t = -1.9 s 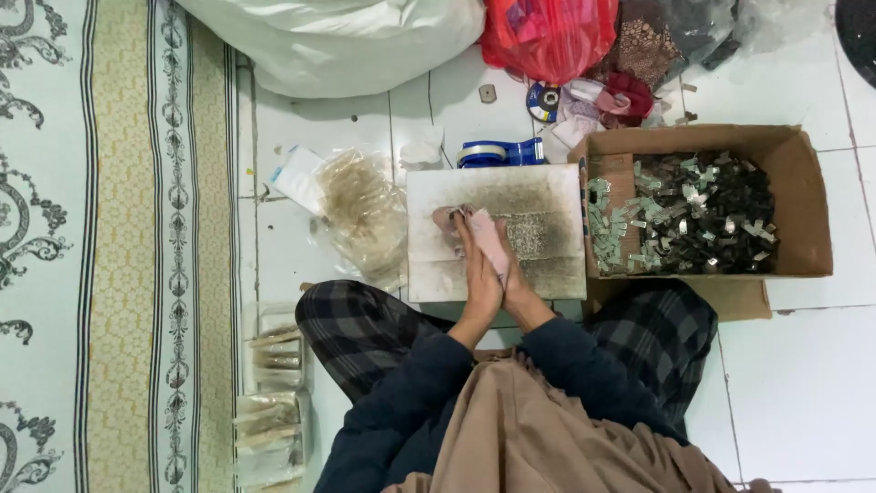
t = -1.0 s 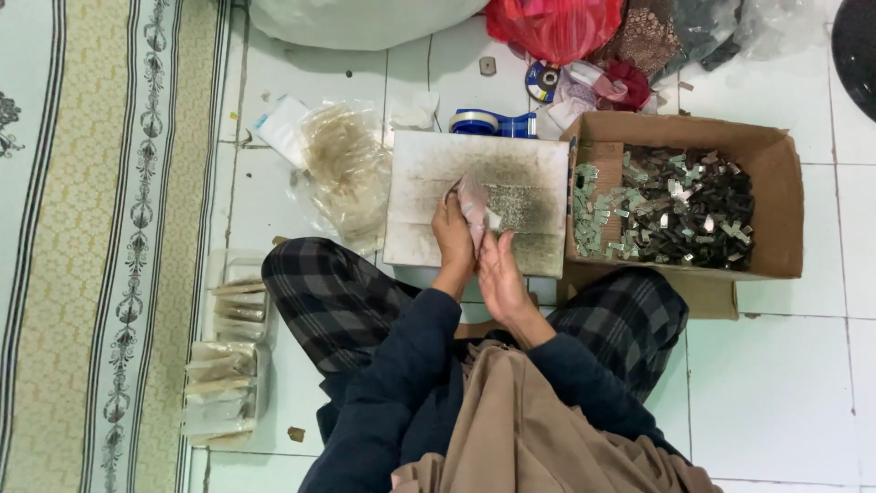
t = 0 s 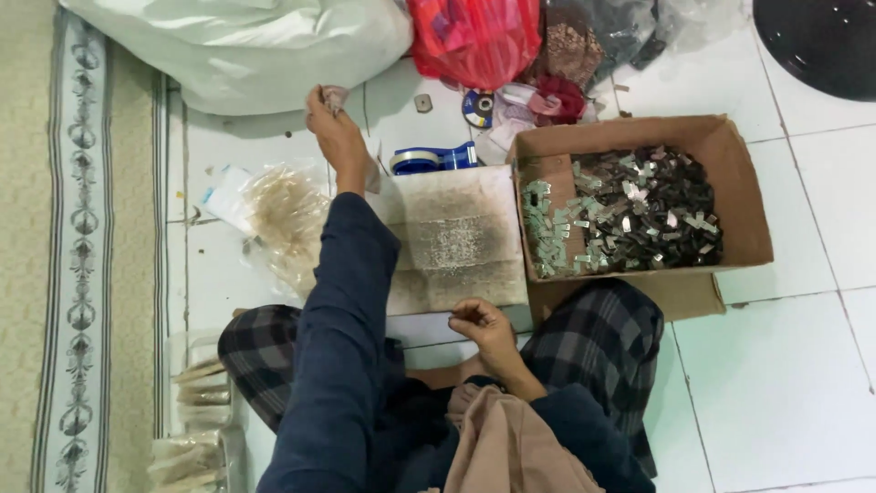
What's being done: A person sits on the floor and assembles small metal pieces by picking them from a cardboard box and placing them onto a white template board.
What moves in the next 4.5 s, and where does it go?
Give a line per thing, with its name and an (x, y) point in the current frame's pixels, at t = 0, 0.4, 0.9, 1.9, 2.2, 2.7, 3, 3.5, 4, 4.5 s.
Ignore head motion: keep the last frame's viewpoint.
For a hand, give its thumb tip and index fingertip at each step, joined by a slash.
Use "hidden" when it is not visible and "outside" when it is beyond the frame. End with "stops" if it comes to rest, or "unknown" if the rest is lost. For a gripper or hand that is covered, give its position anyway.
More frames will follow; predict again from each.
pinkish-brown cloth: (334, 100) (346, 123) (360, 149) stops
left hand: (335, 116)/(320, 87) (403, 130)/(373, 101) (583, 193)/(585, 183) (557, 193)/(557, 192) (551, 192)/(549, 197) (554, 195)/(562, 198) (553, 192)/(554, 194) (551, 193)/(551, 194) (551, 192)/(557, 197) (548, 191)/(552, 189)
right hand: (452, 321)/(455, 313) (462, 306)/(462, 298) (602, 216)/(601, 208) (585, 231)/(581, 222) (577, 223)/(580, 220) (580, 216)/(572, 194) (580, 221)/(572, 206) (575, 219)/(579, 217) (571, 225)/(575, 207) (565, 240)/(563, 233)

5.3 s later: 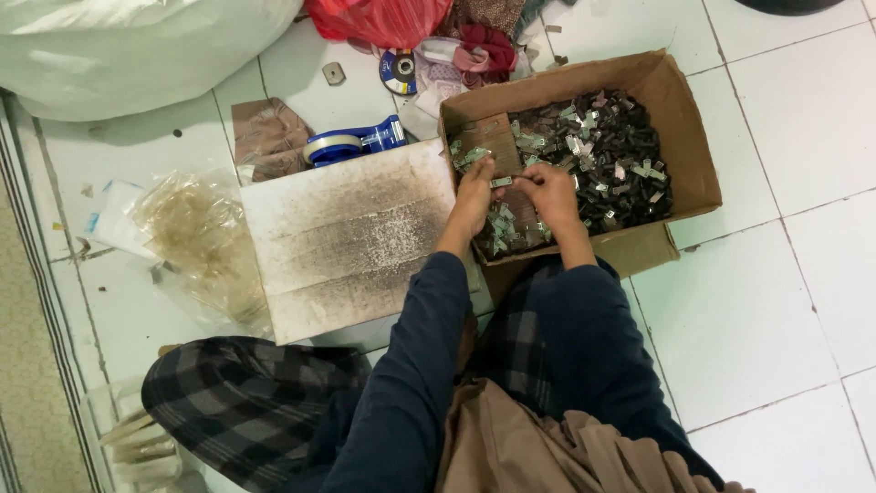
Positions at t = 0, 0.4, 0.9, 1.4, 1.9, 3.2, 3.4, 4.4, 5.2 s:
handful of small metal pieces: (502, 181) (510, 180) (505, 180) (400, 217) (355, 232) stops
left hand: (491, 159)/(491, 157) (498, 160)/(508, 166) (495, 162)/(507, 166) (378, 207)/(393, 198) (401, 197)/(410, 178) (487, 208)/(490, 215) (491, 193)/(492, 195) (507, 182)/(506, 164) (503, 180)/(506, 166)
right hand: (515, 182)/(520, 175) (519, 174)/(521, 168) (516, 172)/(516, 164) (405, 210)/(402, 201) (447, 194)/(437, 182) (506, 219)/(504, 223) (510, 204)/(503, 196) (510, 181)/(512, 167) (514, 182)/(513, 159)

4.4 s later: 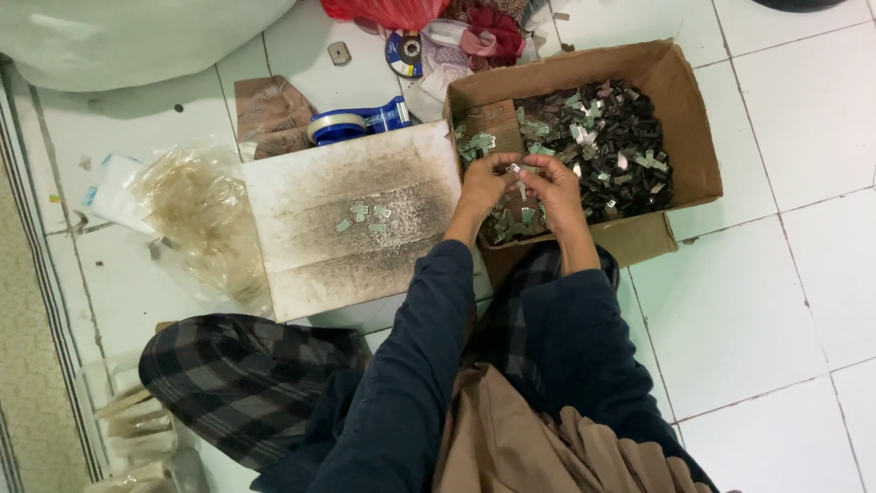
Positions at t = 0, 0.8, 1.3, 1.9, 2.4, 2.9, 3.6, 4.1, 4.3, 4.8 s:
handful of small metal pieces: (519, 174) (520, 170) (520, 165) (456, 181) (384, 203) hidden hidden hidden hidden hidden
handful of small metal pieces: hidden hidden hidden hidden hidden hidden hidden (517, 179) (515, 178) (507, 161)
left hand: (519, 173)/(519, 154) (515, 171)/(518, 157) (511, 170)/(518, 154) (445, 184)/(449, 170) (366, 211)/(379, 184) (507, 194)/(510, 186) (494, 206)/(496, 209) (503, 187)/(506, 178) (510, 169)/(511, 165) (498, 154)/(499, 148)
right hand: (523, 171)/(525, 157) (527, 173)/(527, 149) (531, 179)/(527, 147) (467, 194)/(458, 163) (425, 205)/(399, 184) (524, 194)/(513, 181) (511, 203)/(506, 214) (514, 185)/(513, 173) (525, 174)/(528, 164) (528, 173)/(528, 157)

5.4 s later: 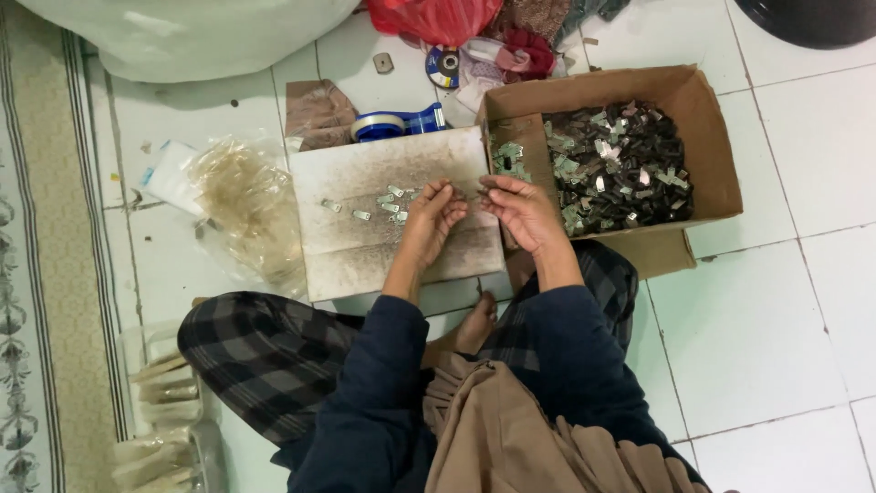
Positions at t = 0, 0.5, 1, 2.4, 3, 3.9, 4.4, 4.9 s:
handful of small metal pieces: (465, 197) (396, 199) hidden hidden hidden hidden hidden hidden
handful of small metal pieces: hidden hidden hidden (538, 190) (539, 179) (535, 179) (399, 191) hidden
left hand: (448, 190)/(450, 184) (378, 199)/(380, 184) (531, 207)/(530, 192) (536, 177)/(538, 174) (530, 170)/(533, 161) (521, 174)/(527, 166) (393, 201)/(400, 190) (378, 218)/(372, 187)
right hand: (490, 195)/(488, 180) (430, 202)/(418, 191) (550, 204)/(545, 192) (547, 192)/(545, 179) (551, 184)/(552, 167) (546, 180)/(546, 164) (420, 192)/(414, 182) (427, 203)/(413, 182)

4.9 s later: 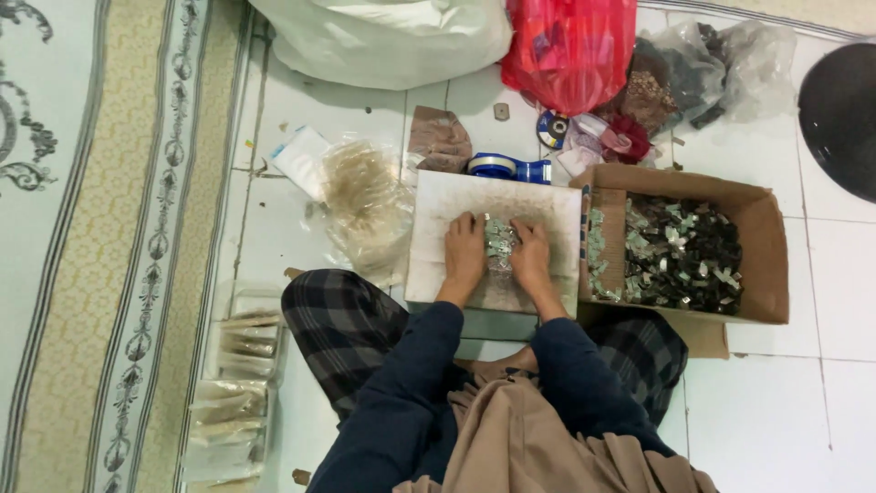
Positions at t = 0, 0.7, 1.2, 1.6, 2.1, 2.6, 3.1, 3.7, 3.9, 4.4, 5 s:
small clear plastic bag: hidden hidden (368, 219) (366, 224) (399, 233) (454, 223) (426, 259) (430, 265) (434, 260) (427, 257) (432, 253)
bunch of clear plastic bags: hidden (373, 209) (363, 208) (356, 222) (337, 231) (326, 235) (337, 238) stops
left hand: (478, 243)/(482, 216) (373, 233)/(360, 211) (350, 220)/(351, 219) (328, 216)/(328, 213) (354, 219)/(334, 212) (369, 238)/(362, 221) (448, 273)/(434, 239) (413, 284)/(411, 255) (403, 272)/(409, 246) (403, 263)/(413, 239) (411, 252)/(417, 227)
right hand: (520, 241)/(513, 220) (434, 242)/(427, 229) (432, 243)/(425, 230) (410, 235)/(416, 213) (418, 225)/(418, 224) (477, 217)/(475, 206) (440, 248)/(445, 224) (443, 261)/(453, 235) (460, 245)/(463, 228) (474, 233)/(480, 227) (468, 233)/(467, 223)

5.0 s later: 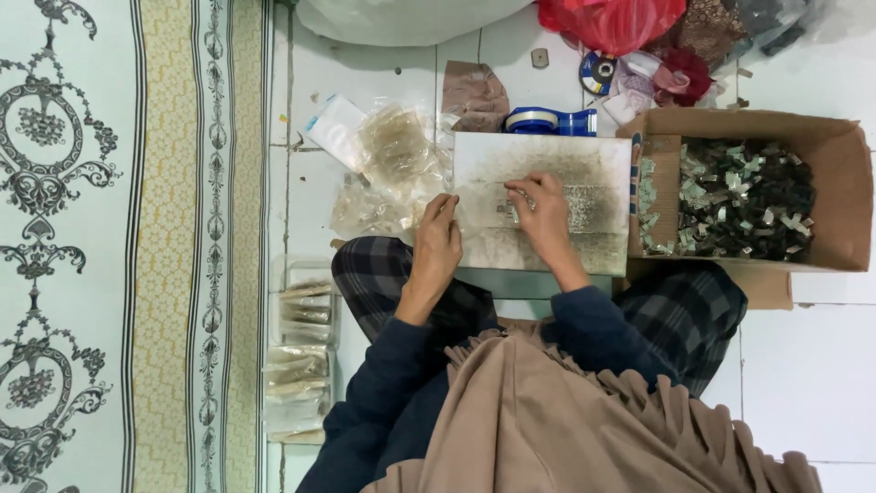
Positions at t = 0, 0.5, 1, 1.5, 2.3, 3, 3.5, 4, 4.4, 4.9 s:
small clear plastic bag: (474, 219) (483, 222) (486, 227) (482, 225) (513, 206) (508, 201) (525, 186) (516, 190) (522, 187) (535, 195)
left hand: (452, 219)/(457, 193) (465, 224)/(471, 199) (470, 227)/(475, 201) (460, 224)/(466, 197) (490, 201)/(499, 171) (485, 206)/(495, 174) (503, 189)/(514, 158) (493, 195)/(502, 166) (495, 200)/(506, 164) (505, 200)/(517, 165)
right hand: (509, 195)/(507, 185) (525, 211)/(526, 207) (511, 215)/(513, 208) (512, 213)/(509, 203) (538, 188)/(537, 176) (524, 187)/(526, 176) (536, 173)/(539, 157) (524, 203)/(526, 182) (545, 200)/(551, 195) (561, 182)/(563, 165)

